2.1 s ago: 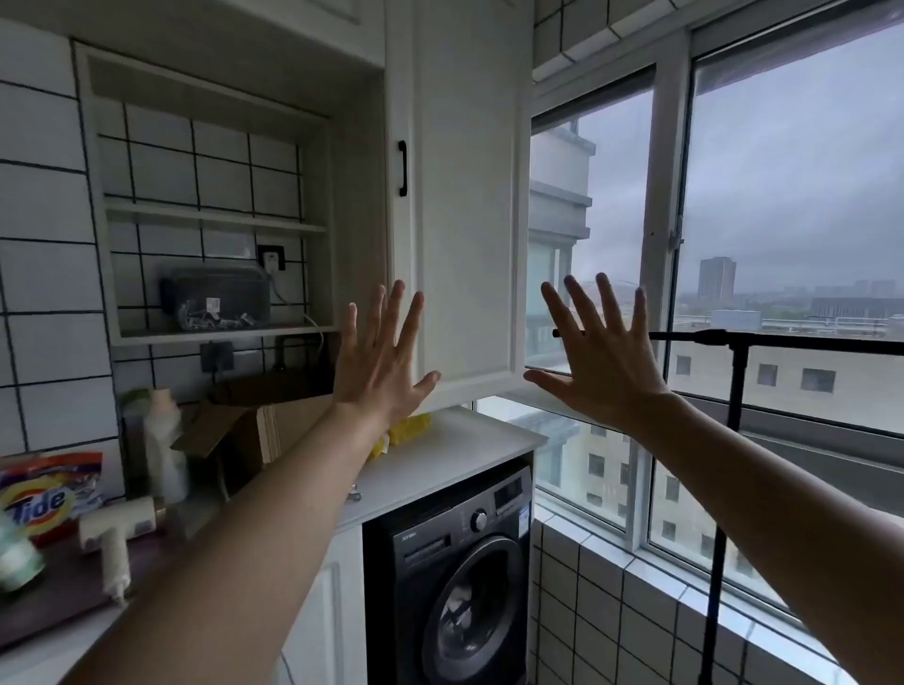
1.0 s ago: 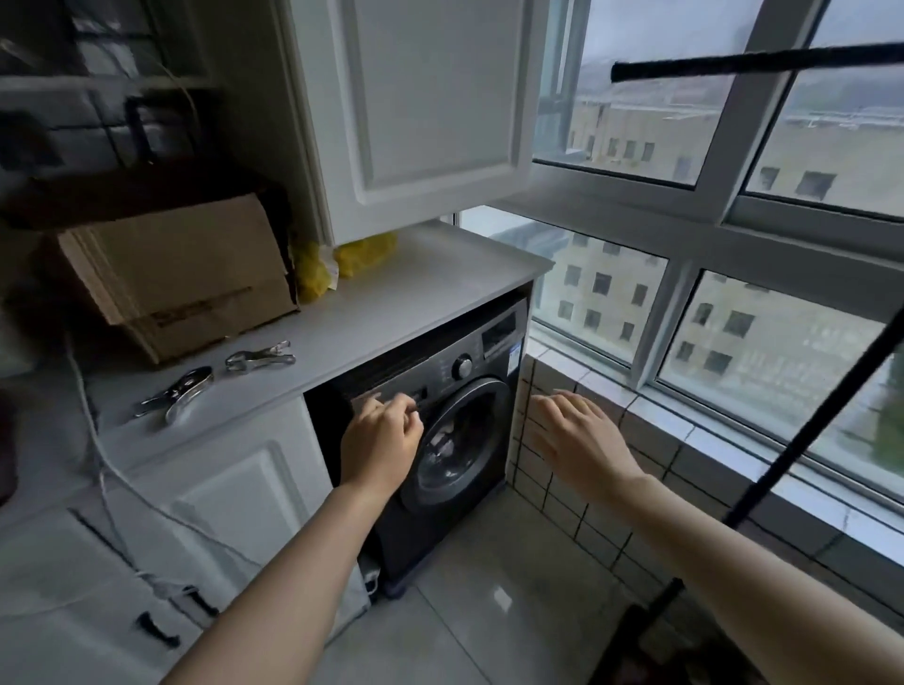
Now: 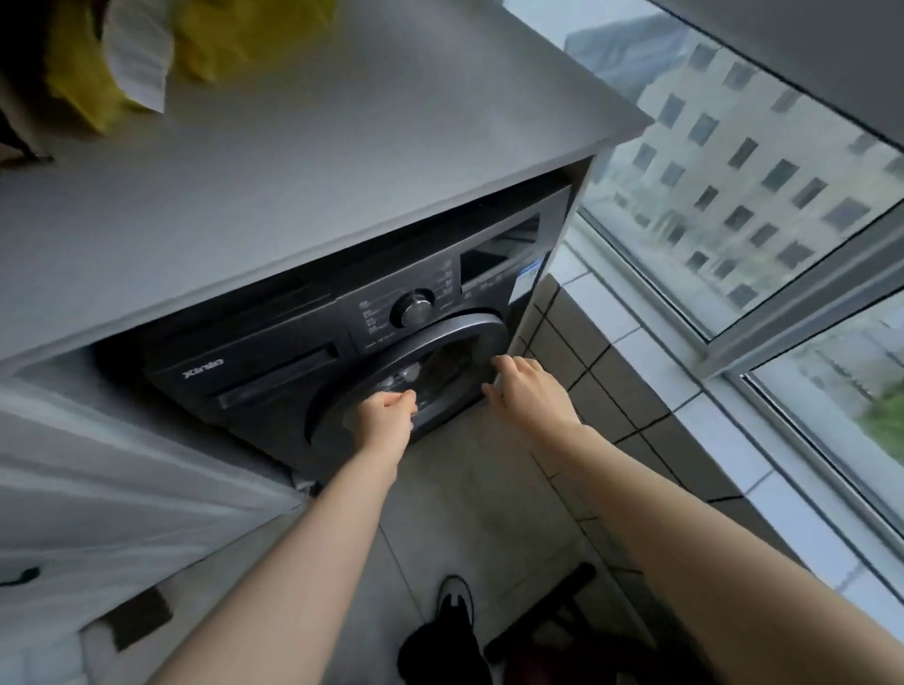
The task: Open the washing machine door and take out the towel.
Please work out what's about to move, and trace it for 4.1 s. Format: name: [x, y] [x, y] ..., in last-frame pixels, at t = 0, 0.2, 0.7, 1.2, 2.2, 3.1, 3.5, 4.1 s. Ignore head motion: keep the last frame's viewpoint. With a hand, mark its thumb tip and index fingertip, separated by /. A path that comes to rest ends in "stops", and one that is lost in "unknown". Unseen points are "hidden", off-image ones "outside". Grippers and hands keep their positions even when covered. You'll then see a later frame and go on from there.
round washing machine door: [417, 379] [417, 379] [396, 381] [395, 391] [414, 506] [318, 545] [309, 556] [261, 527]
left hand: [410, 395]/[416, 404] [429, 365]/[429, 374] [414, 338]/[423, 353] [418, 346]/[427, 356] [389, 508]/[392, 519] [226, 642]/[219, 649] [199, 640]/[197, 619] [359, 523]/[362, 503]
right hand: [485, 382]/[497, 360] [485, 359]/[496, 346] [464, 338]/[471, 309] [477, 330]/[479, 324] [446, 576]/[471, 563] outside [281, 671]/[296, 661] [471, 525]/[480, 521]

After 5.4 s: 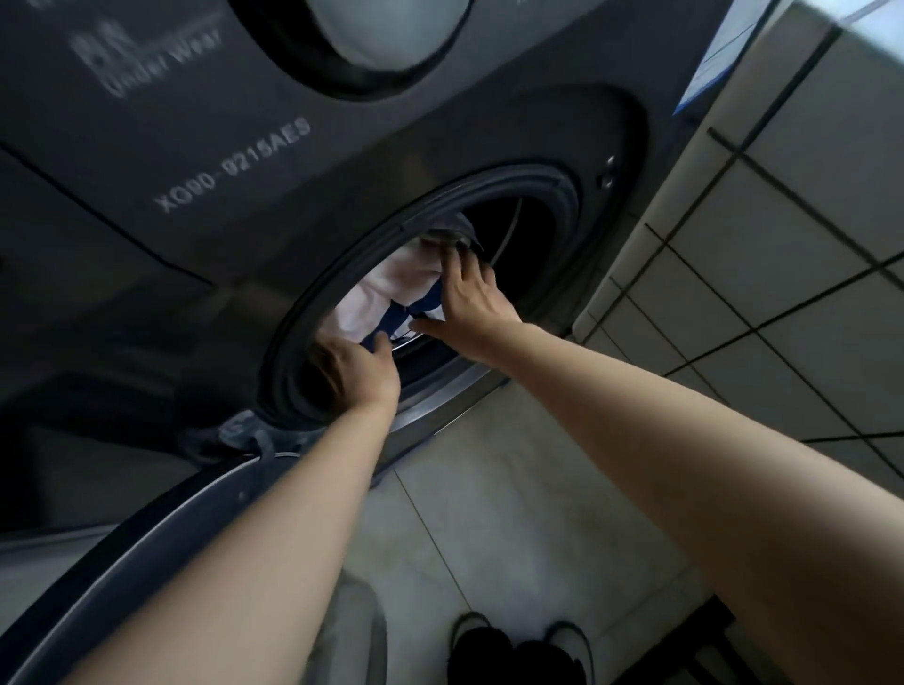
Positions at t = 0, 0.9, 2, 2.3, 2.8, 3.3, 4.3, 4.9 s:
pale pink towel with navy trim: [395, 290] [379, 300] [436, 452] [435, 460] [463, 436] [493, 490] [386, 571] outside
left hand: [377, 332]/[301, 328] [419, 316]/[343, 324] outside/[517, 626] outside/[526, 672] [410, 546]/[415, 534] [425, 409]/[469, 412] outside/[368, 646] outside
right hand: [410, 323]/[449, 239] [425, 355]/[441, 361] [373, 469]/[435, 450] [434, 500]/[468, 470] [494, 438]/[495, 421] [513, 471]/[500, 403] [347, 381]/[391, 422] [307, 621]/[386, 536]

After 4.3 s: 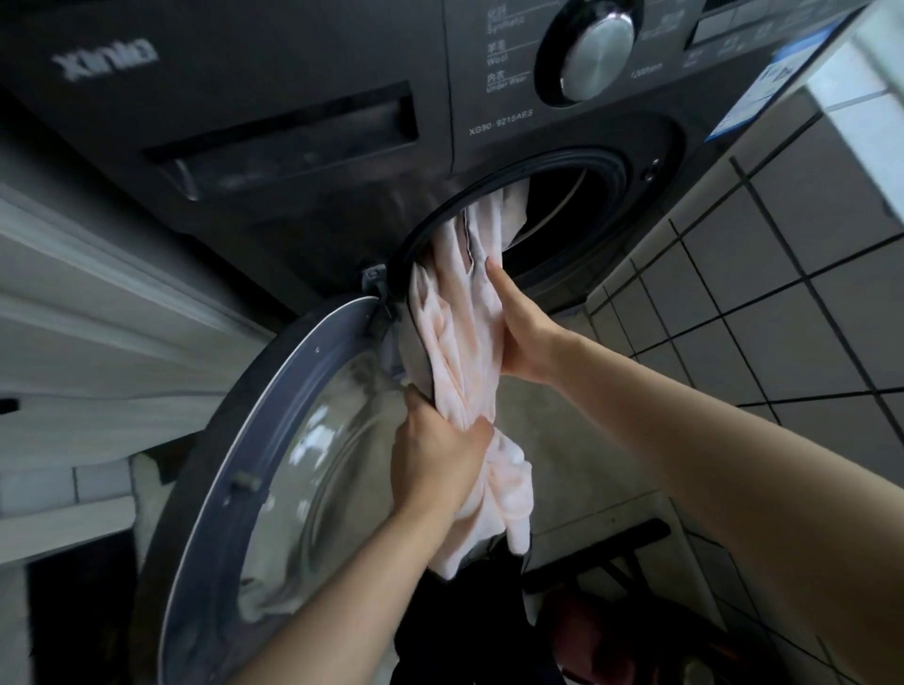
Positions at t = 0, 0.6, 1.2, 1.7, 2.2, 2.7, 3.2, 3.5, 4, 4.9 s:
pale pink towel with navy trim: [463, 360] [457, 380] [438, 505] [438, 534] [335, 553] [355, 550] [394, 497] [435, 436] [511, 416] [233, 627]
left hand: [483, 417]/[444, 397] [474, 514]/[478, 393] outside/[396, 474] outside unknown
right hand: [475, 247]/[466, 298] [444, 346]/[476, 333] [500, 447]/[523, 435] [512, 470]/[518, 427] [361, 283]/[408, 336] [345, 265]/[405, 346] [493, 325]/[500, 338] [583, 310]/[596, 291] [633, 328]/[584, 242] outside/[235, 133]

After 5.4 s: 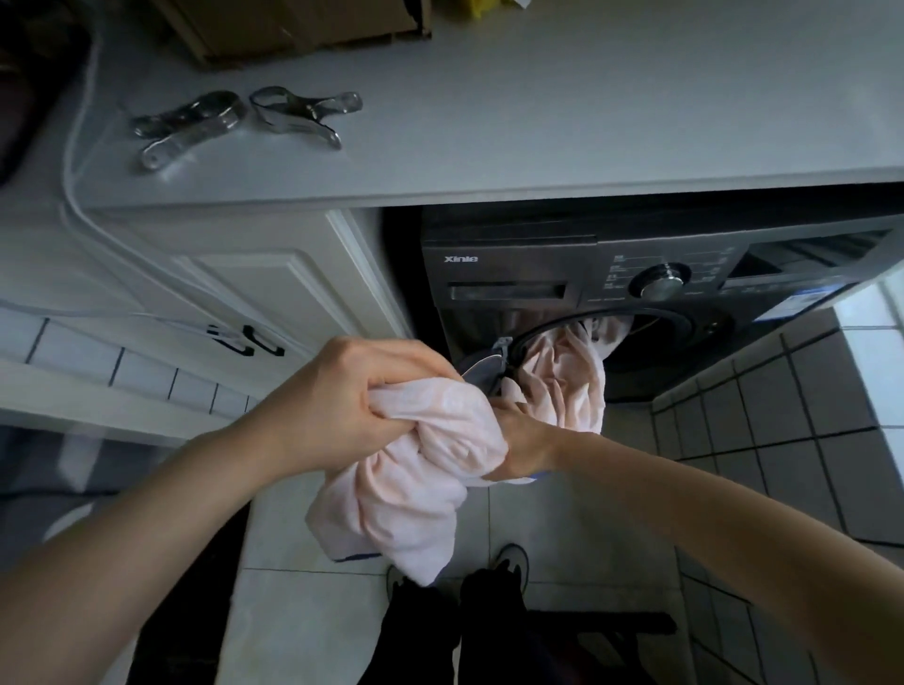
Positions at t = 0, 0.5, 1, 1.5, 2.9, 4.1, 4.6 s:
pale pink towel with navy trim: [459, 438] [460, 418] [492, 428] [512, 453] [449, 428] [490, 425] [478, 457]
left hand: [427, 406]/[458, 395] [334, 443]/[416, 375] [436, 439]/[470, 414] [542, 489]/[543, 378] [377, 417]/[377, 387] [498, 419]/[492, 314] [499, 435]/[475, 382]
right hand: [473, 480]/[461, 424] [565, 421]/[553, 349] [599, 432]/[583, 420] [532, 423]/[556, 390] [513, 449]/[514, 416] [519, 358]/[513, 317] [471, 390]/[474, 358]

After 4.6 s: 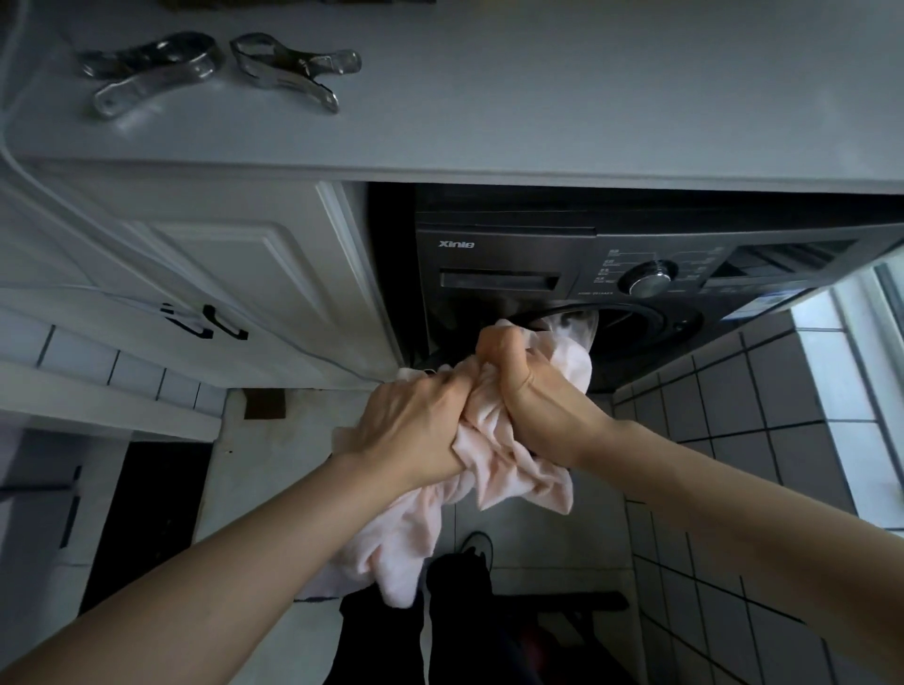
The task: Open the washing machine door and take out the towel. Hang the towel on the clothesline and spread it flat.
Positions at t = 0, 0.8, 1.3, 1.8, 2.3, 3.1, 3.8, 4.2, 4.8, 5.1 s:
pale pink towel with navy trim: [480, 452] [451, 438] [419, 428] [419, 422] [431, 384] [441, 332] hidden hidden hidden hidden
left hand: [504, 430]/[475, 374] [372, 482]/[428, 418] [357, 449]/[361, 392] [344, 427]/[356, 377] [311, 436]/[346, 350] outside unknown
right hand: [474, 382]/[476, 349] [483, 431]/[460, 350] [498, 462]/[482, 388] [511, 473]/[501, 408] [553, 412]/[552, 362] unknown

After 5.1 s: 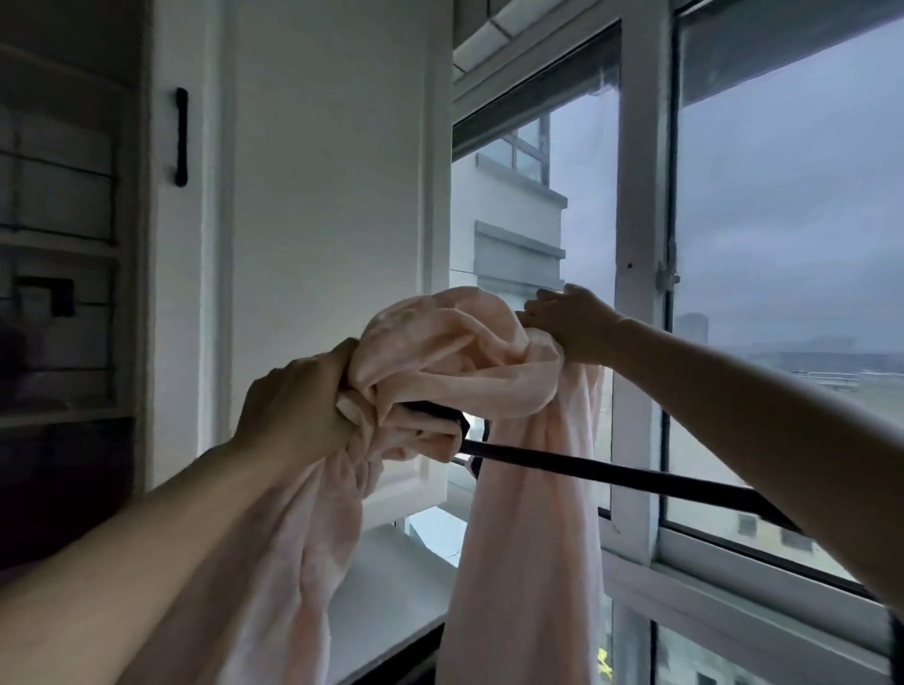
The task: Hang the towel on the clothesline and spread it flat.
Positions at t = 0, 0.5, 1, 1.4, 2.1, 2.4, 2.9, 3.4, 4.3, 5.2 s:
pale pink towel with navy trim: [452, 410] [565, 485] [633, 619] outside outside outside outside outside outside outside
left hand: [370, 394]/[362, 368] [487, 480]/[463, 424] [564, 621]/[546, 543] [587, 678]/[586, 595] [506, 519]/[471, 470] [520, 522]/[526, 516] [536, 518]/[532, 446] [566, 480]/[572, 434] [609, 521]/[608, 493] [667, 660]/[654, 598]
right hand: [550, 346]/[536, 335] [656, 392]/[651, 385] [721, 448]/[715, 459] [826, 552]/[721, 478] [772, 663]/[804, 578] [660, 582]/[756, 574] [624, 539]/[712, 513] [733, 497]/[726, 468] [775, 562]/outside outside

